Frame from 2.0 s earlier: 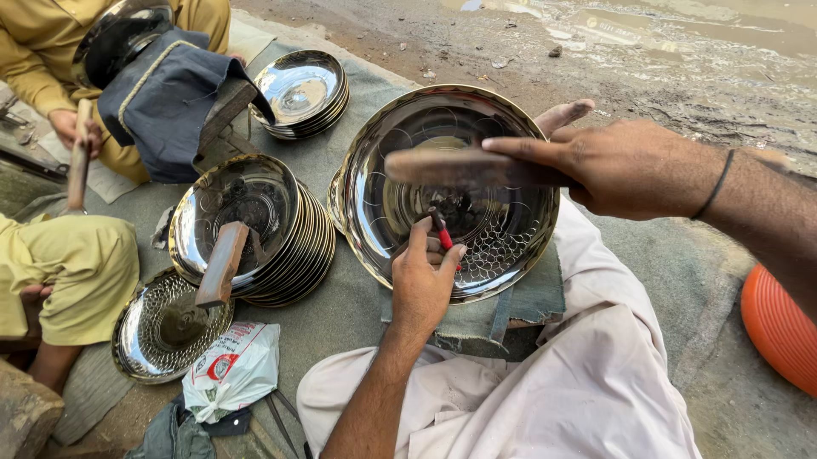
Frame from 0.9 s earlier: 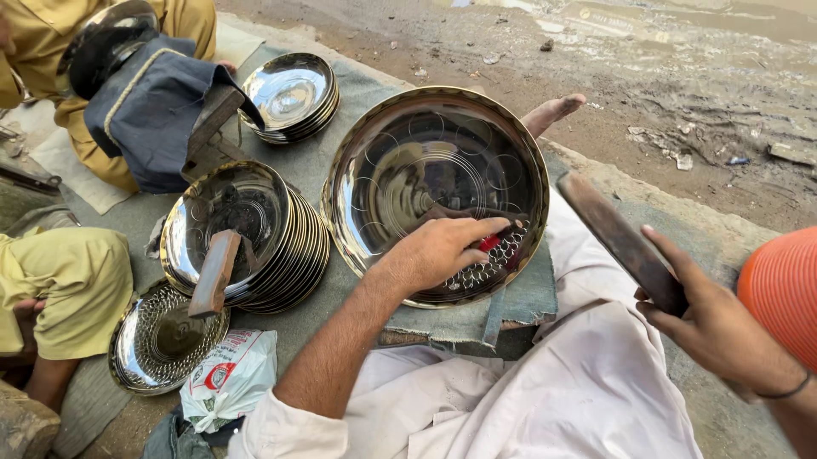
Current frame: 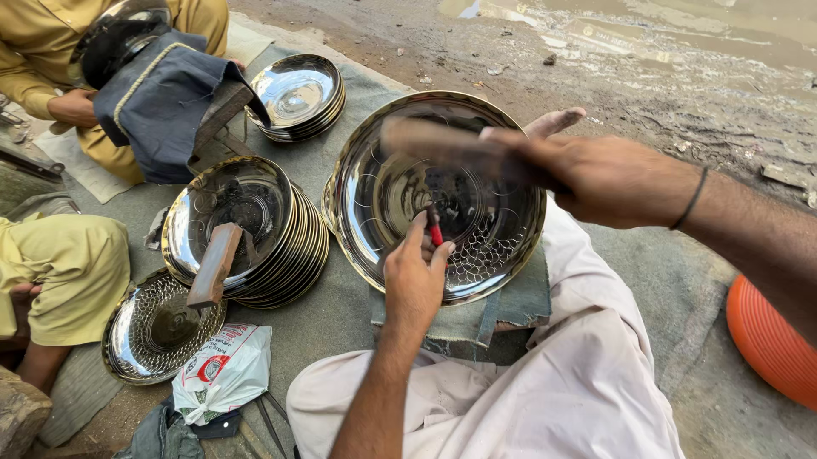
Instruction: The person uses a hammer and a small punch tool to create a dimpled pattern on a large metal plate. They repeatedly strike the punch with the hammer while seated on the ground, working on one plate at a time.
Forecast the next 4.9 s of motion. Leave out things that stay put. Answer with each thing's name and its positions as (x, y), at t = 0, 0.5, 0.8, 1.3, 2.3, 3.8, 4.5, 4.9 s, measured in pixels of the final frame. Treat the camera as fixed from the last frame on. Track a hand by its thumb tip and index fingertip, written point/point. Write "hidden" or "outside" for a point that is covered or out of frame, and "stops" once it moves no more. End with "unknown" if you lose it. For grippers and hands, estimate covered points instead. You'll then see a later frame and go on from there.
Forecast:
long wooden mallet stick: (523, 159) (518, 149) (514, 145) (663, 274) (600, 338) (566, 166) (623, 336) (587, 331)
small red-handled punch: (435, 232) (423, 239) (432, 231) (458, 225) (492, 250) (425, 238) (488, 247) (493, 250)
left hand: (450, 245)/(429, 215) (442, 243)/(415, 227) (451, 241)/(428, 213) (464, 247)/(459, 202) (486, 263)/(513, 238) (441, 242)/(411, 218) (482, 268)/(511, 230) (483, 269)/(515, 239)
right hand: (546, 179)/(490, 133) (498, 192)/(431, 141) (521, 157)/(437, 102) (634, 313)/(656, 249) (564, 363)/(595, 316) (515, 194)/(475, 149) (597, 384)/(608, 358) (568, 371)/(590, 354)

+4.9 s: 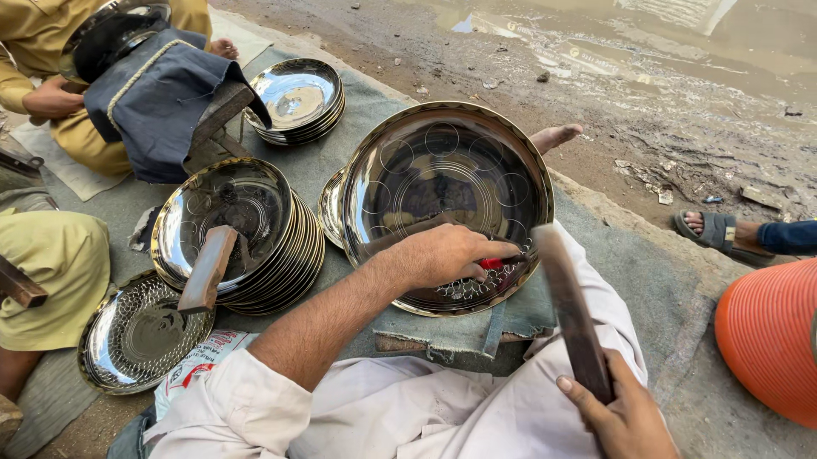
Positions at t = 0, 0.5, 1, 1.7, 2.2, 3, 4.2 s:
long wooden mallet stick: (582, 344) (578, 343) (590, 145) (715, 328) (567, 224) (634, 360) (539, 185)
small red-handled punch: (494, 263) (455, 249) (415, 235) (471, 220) (435, 237) (495, 233) (437, 234)
left hand: (484, 281)/(517, 252) (471, 265)/(510, 268) (431, 249)/(412, 213) (481, 237)/(474, 192) (449, 250)/(429, 211) (491, 250)/(512, 210) (452, 240)/(426, 218)
right hand: (563, 384)/(583, 367) (528, 367)/(547, 345) (557, 196)/(589, 166) (665, 361)/(679, 356) (541, 263)/(565, 230) (622, 419)/(628, 362) (558, 201)/(490, 156)

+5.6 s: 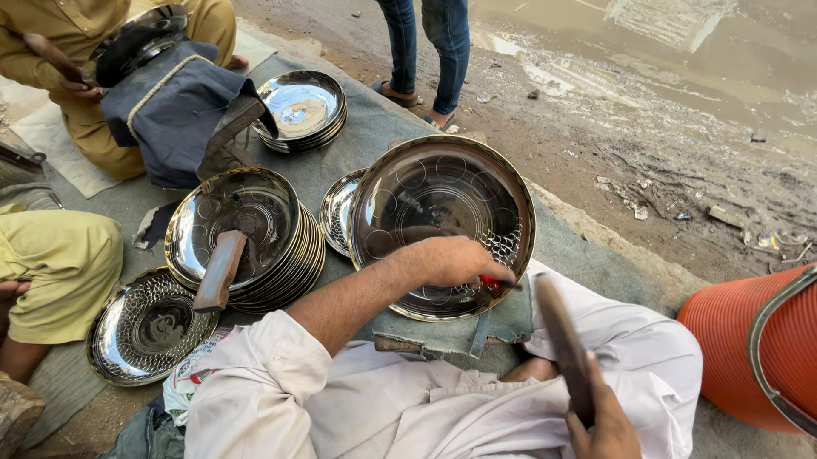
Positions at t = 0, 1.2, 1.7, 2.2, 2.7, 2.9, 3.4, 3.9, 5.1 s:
long wooden mallet stick: (573, 370) (551, 222) (583, 324) (566, 292) (588, 295) (568, 346) (587, 263) (590, 277) (578, 192)
small red-handled punch: (493, 280) (457, 246) (476, 261) (464, 257) (470, 255) (484, 280) (452, 246) (478, 257) (440, 252)
left hand: (477, 291)/(511, 280) (463, 260)/(459, 222) (473, 276)/(493, 247) (469, 269)/(474, 234) (474, 271)/(481, 233) (472, 293)/(498, 271) (460, 265)/(448, 228) (475, 272)/(487, 237) (454, 264)/(429, 231)
right hand: (566, 414)/(595, 353) (582, 239)/(541, 197) (580, 370)/(597, 301) (583, 332)/(579, 263) (584, 326)/(601, 253) (579, 392)/(607, 329) (566, 276)/(574, 225) (582, 305)/(589, 231) (552, 197)/(494, 185)

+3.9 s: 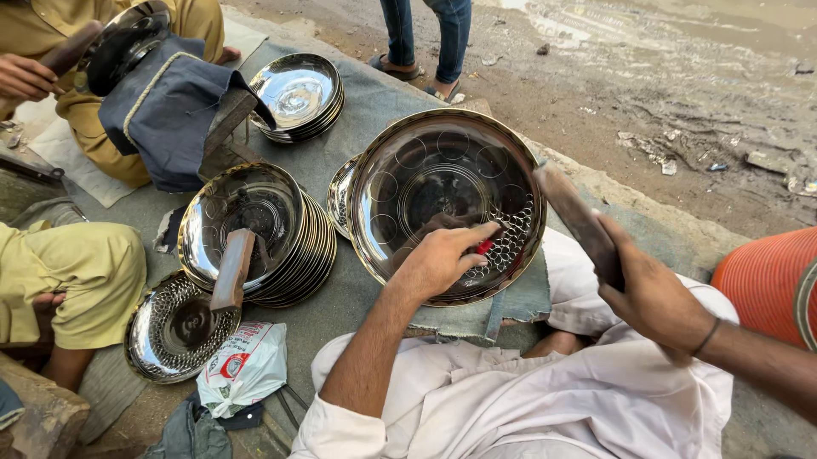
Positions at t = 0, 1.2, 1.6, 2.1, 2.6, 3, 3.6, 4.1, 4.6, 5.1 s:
long wooden mallet stick: (606, 255) (586, 167) (602, 257) (616, 272) (570, 199) (540, 162) (592, 200) (607, 338) (543, 313) (561, 329)
small red-handled punch: (485, 245) (447, 243) (483, 249) (465, 240) (460, 242) (441, 252) (471, 241) (498, 289) (441, 323) (441, 315)
large shiny metal plate: (446, 207) (446, 207) (446, 207) (446, 207) (446, 207) (446, 207) (446, 207) (446, 207) (452, 230) (451, 242)
left hand: (484, 261)/(494, 223) (462, 254)/(433, 222) (487, 267)/(491, 224) (476, 256)/(464, 217) (473, 259)/(451, 224) (460, 258)/(433, 239) (484, 260)/(467, 224) (488, 301)/(509, 282) (452, 305)/(442, 300) (467, 321)/(466, 309)
right hand: (600, 286)/(602, 207) (558, 175)/(495, 169) (605, 286)/(583, 212) (617, 299)/(604, 227) (564, 209)/(518, 173) (483, 186)/(431, 184) (579, 224)/(549, 165) (600, 355)/(603, 291) (522, 352)/(544, 287) (526, 355)/(549, 283)

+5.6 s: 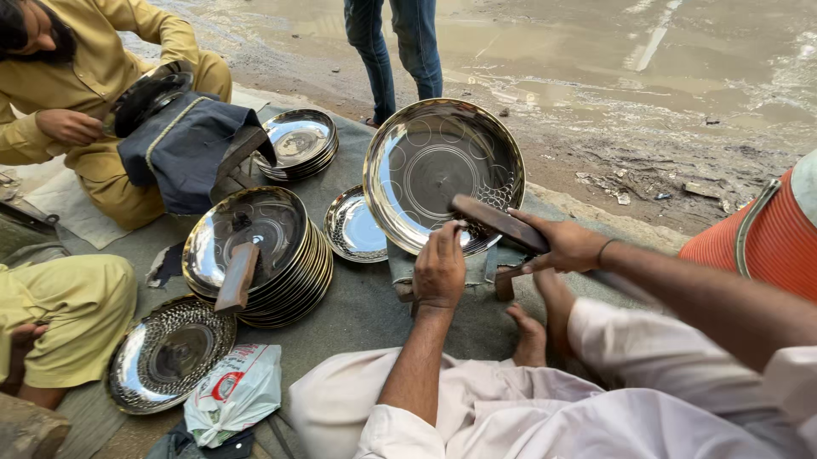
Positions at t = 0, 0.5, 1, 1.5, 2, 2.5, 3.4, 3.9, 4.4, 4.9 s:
long wooden mallet stick: (536, 240) (661, 262) hidden hidden hidden (643, 164) (525, 14) (500, 38) (597, 118) (494, 26)
small red-handled punch: (441, 225) (441, 215) (443, 186) (455, 115) (438, 139) (460, 117) (444, 117) (445, 113) (495, 109) (447, 112)
large shiny metal plate: (443, 179) (442, 158) (455, 153) (492, 88) (478, 102) (451, 79) (447, 65) stops
left hand: (458, 234)/(452, 217) (449, 216)/(435, 202) (452, 187)/(435, 177) (465, 117)/(450, 109) (450, 140)/(441, 135) (468, 125)/(456, 104) (457, 119)/(434, 108) (459, 115)/(437, 104) (493, 118)/(504, 99) (459, 115)/(437, 103)
right hand: (520, 275)/(506, 206) (662, 285)/(689, 266) (618, 255)/(646, 248) (599, 227)/(628, 225) (627, 234)/(658, 238) (629, 165)/(635, 164) (507, 32)/(456, 34) (520, 37)/(467, 44) (592, 151)/(577, 107) (495, 47)/(459, 13)

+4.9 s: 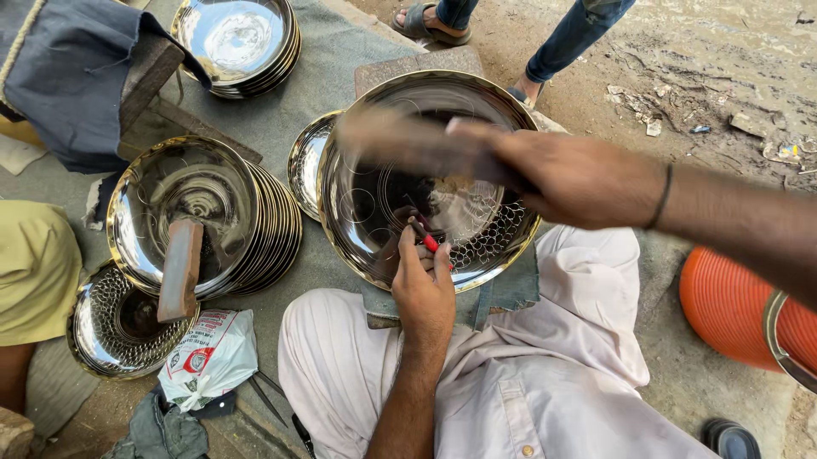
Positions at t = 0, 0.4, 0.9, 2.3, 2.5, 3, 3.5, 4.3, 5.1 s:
long wooden mallet stick: (511, 159) (522, 141) (474, 143) (557, 139) (616, 169) (483, 135) (558, 119) (645, 310) (625, 142)
small red-handled punch: (429, 240) (434, 239) (422, 245) (450, 225) (479, 225) (434, 242) (444, 237) (518, 250) (468, 216)
left hand: (446, 249)/(414, 223) (449, 249)/(421, 220) (444, 250)/(413, 233) (467, 238)/(444, 206) (485, 244)/(474, 205) (454, 242)/(429, 236) (462, 240)/(435, 222) (511, 266)/(527, 235) (482, 235)/(466, 199)
right hand: (509, 188)/(452, 129) (518, 163)/(434, 124) (498, 151)/(400, 128) (580, 157)/(509, 136) (619, 202)/(567, 146) (487, 168)/(415, 102) (498, 162)/(437, 155) (628, 340)/(644, 276) (598, 199)/(624, 127)

